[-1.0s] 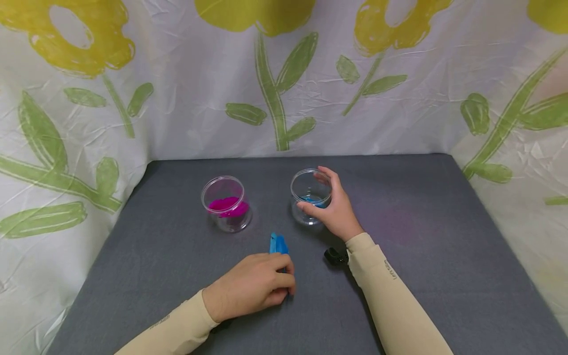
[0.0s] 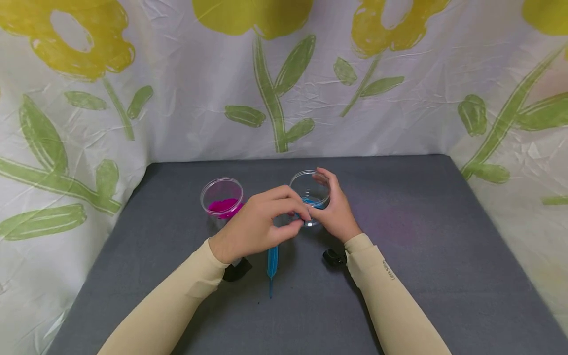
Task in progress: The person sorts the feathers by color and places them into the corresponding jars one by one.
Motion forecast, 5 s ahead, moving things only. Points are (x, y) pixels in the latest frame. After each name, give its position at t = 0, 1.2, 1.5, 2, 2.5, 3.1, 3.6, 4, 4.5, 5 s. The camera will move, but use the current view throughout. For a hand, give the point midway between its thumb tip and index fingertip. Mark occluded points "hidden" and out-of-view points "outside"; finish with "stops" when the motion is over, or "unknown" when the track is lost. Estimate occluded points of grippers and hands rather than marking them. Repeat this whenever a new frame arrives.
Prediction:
left hand: (298, 222) (308, 183) (307, 184) (304, 187) (303, 189) (288, 207) (273, 242) (265, 266) (263, 279) (267, 283)

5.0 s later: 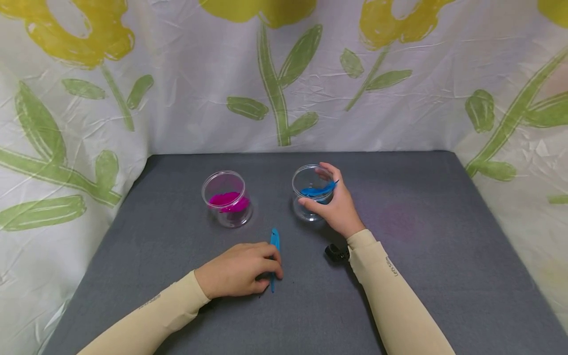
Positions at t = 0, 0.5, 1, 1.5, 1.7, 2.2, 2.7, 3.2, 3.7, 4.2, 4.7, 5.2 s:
light blue feather: (275, 251) (281, 243) (277, 239) (258, 238) (258, 236) (262, 224) (278, 210) (294, 194) (311, 178) (313, 178) (311, 190) hidden
left hand: (269, 278) (268, 278) (269, 276) (271, 275) (274, 271) (284, 258) (299, 214) (303, 182) (306, 164) (308, 164) (306, 167) (319, 174)

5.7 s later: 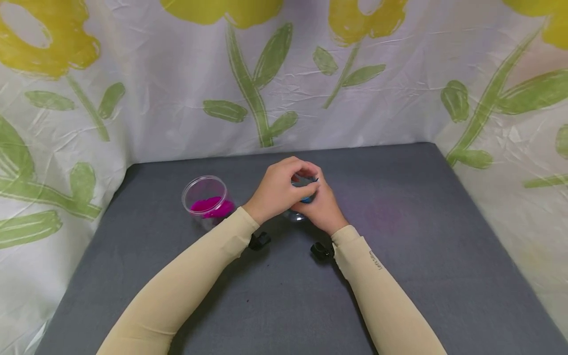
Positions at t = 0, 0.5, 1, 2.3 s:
dark blue feather: (307, 196) (305, 183) (298, 182) (299, 193)
left hand: (312, 180) (310, 180) (301, 162) (295, 166)

